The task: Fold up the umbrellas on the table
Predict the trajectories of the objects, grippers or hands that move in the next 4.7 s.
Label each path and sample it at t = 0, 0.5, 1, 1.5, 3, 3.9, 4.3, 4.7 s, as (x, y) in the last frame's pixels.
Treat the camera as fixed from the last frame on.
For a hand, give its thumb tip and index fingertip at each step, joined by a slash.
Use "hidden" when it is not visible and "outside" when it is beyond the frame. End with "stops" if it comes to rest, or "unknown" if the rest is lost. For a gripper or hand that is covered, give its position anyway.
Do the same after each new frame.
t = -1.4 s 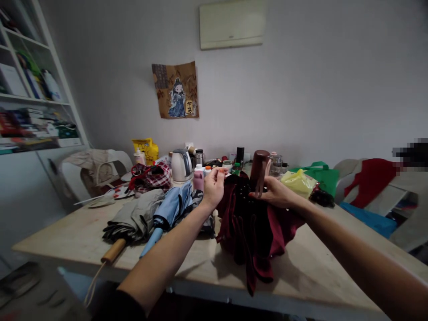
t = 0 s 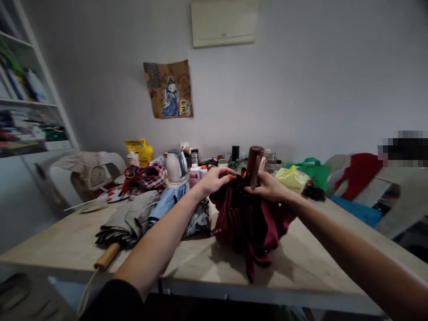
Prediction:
burgundy folding umbrella: (249, 218) (249, 217) (249, 217) (250, 217) (253, 220) (250, 220) (250, 220) (253, 204)
left hand: (235, 178)/(238, 176) (235, 186)/(236, 172) (245, 183)/(237, 177) (228, 192)/(232, 185) (253, 207)/(247, 198) (244, 187)/(239, 179) (237, 184)/(231, 181) (250, 226)/(242, 224)
right hand: (245, 189)/(243, 182) (245, 189)/(241, 181) (241, 186)/(240, 182) (242, 185)/(242, 182) (237, 185)/(240, 186) (240, 191)/(238, 185) (241, 186)/(242, 185) (247, 179)/(251, 179)

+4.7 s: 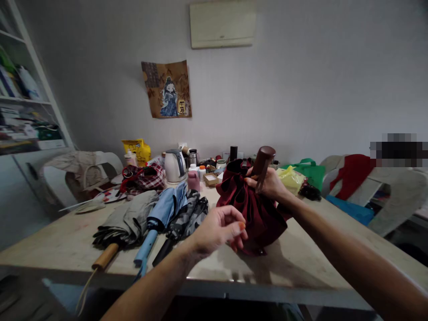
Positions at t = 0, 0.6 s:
burgundy folding umbrella: (251, 203) (270, 188)
left hand: (250, 225)/(241, 223) (222, 197)/(223, 205)
right hand: (246, 178)/(250, 179) (279, 176)/(286, 174)

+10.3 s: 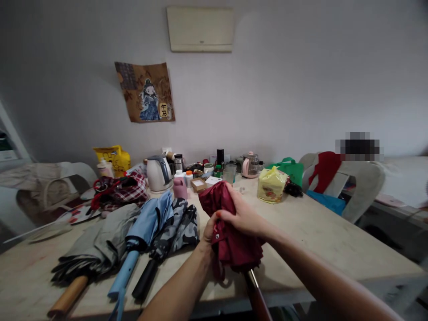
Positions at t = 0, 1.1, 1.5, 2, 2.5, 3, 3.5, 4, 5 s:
burgundy folding umbrella: (234, 239) (215, 217) (213, 225) (231, 238) (240, 252) (231, 246) (240, 245) (230, 236) (219, 229)
right hand: (220, 207)/(222, 184) (244, 262)/(230, 232) (248, 284)/(228, 267) (223, 191)/(214, 185) (214, 208)/(212, 200) (212, 197)/(212, 189) (219, 201)/(219, 198) (224, 187)/(226, 179) (266, 210)/(276, 218)

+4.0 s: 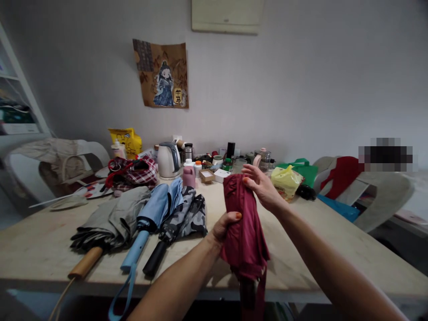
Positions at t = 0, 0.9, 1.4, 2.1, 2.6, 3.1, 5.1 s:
burgundy folding umbrella: (245, 230) (235, 222) (244, 221) (232, 214) (232, 210) hidden (242, 243)
left hand: (239, 216)/(251, 218) (226, 212)/(247, 211) (240, 213)/(255, 212) (228, 203)/(237, 204) (222, 204)/(232, 201) unknown
right hand: (243, 180)/(243, 173) (290, 209)/(299, 219) (268, 197)/(273, 209) (245, 222)/(243, 197) (252, 255)/(245, 238) (250, 229)/(245, 202) (258, 228)/(258, 233)

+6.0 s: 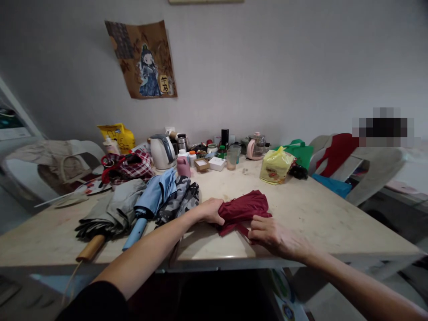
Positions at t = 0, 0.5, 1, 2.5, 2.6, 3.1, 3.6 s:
burgundy folding umbrella: (238, 212) (242, 220) (241, 219) (240, 222) (241, 222) (238, 211) (287, 210)
left hand: (222, 224)/(222, 212) (230, 229)/(231, 213) (230, 236)/(237, 216) (229, 236)/(236, 215) (229, 236)/(237, 215) (228, 227)/(231, 210) (286, 272)/(276, 215)
right hand: (249, 239)/(252, 246) (234, 216)/(236, 219) (241, 222)/(242, 225) (243, 220)/(242, 220) (242, 220)/(242, 220) (248, 206)/(253, 201) (281, 228)/(279, 215)

